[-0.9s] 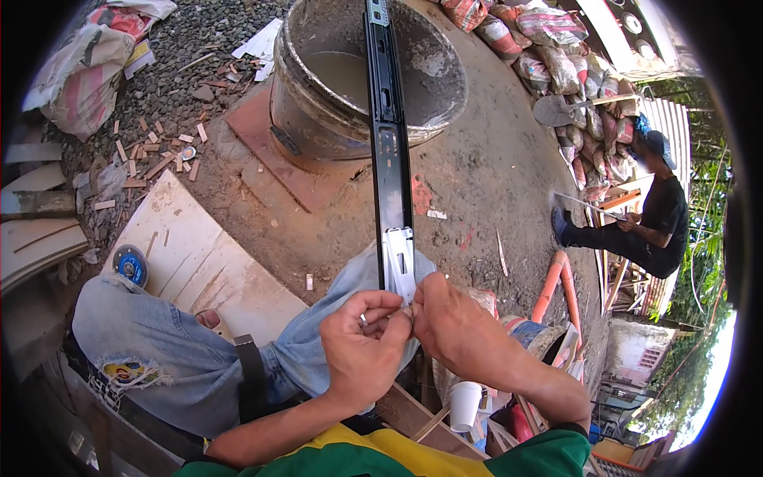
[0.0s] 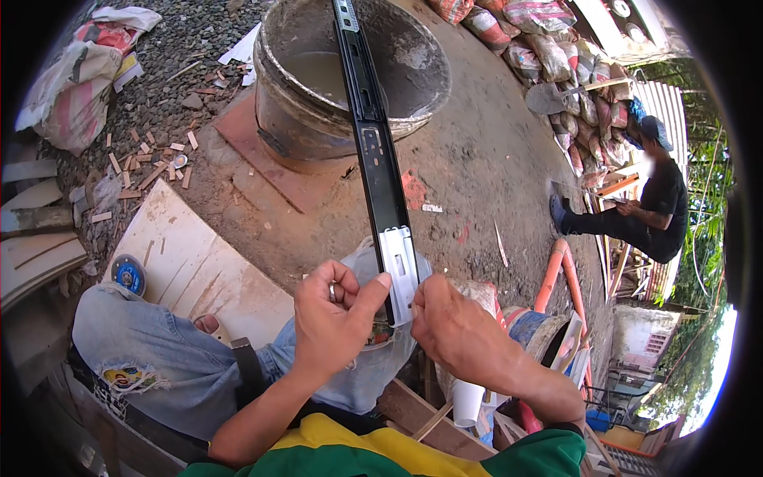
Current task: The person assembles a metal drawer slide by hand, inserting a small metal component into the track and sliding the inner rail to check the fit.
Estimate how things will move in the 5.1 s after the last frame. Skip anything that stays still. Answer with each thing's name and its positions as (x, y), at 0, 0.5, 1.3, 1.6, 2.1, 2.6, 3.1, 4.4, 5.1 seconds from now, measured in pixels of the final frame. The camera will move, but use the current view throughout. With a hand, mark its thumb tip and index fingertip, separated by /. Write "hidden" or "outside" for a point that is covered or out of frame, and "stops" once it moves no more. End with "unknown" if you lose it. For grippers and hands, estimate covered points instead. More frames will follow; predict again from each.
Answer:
left hand: (380, 281)/(354, 298) (405, 282)/(400, 295) (395, 283)/(397, 293) (395, 284)/(397, 292) (397, 283)/(398, 288) (390, 286)/(394, 289) (378, 285)/(383, 288) (378, 273)/(383, 288) (383, 276)/(384, 289)
right hand: (415, 317)/(429, 301) (417, 322)/(432, 306) (409, 319)/(424, 306) (407, 317)/(422, 306) (406, 320)/(419, 308) (404, 330)/(418, 301) (397, 323)/(390, 316) (390, 310)/(384, 312) (408, 322)/(414, 306)

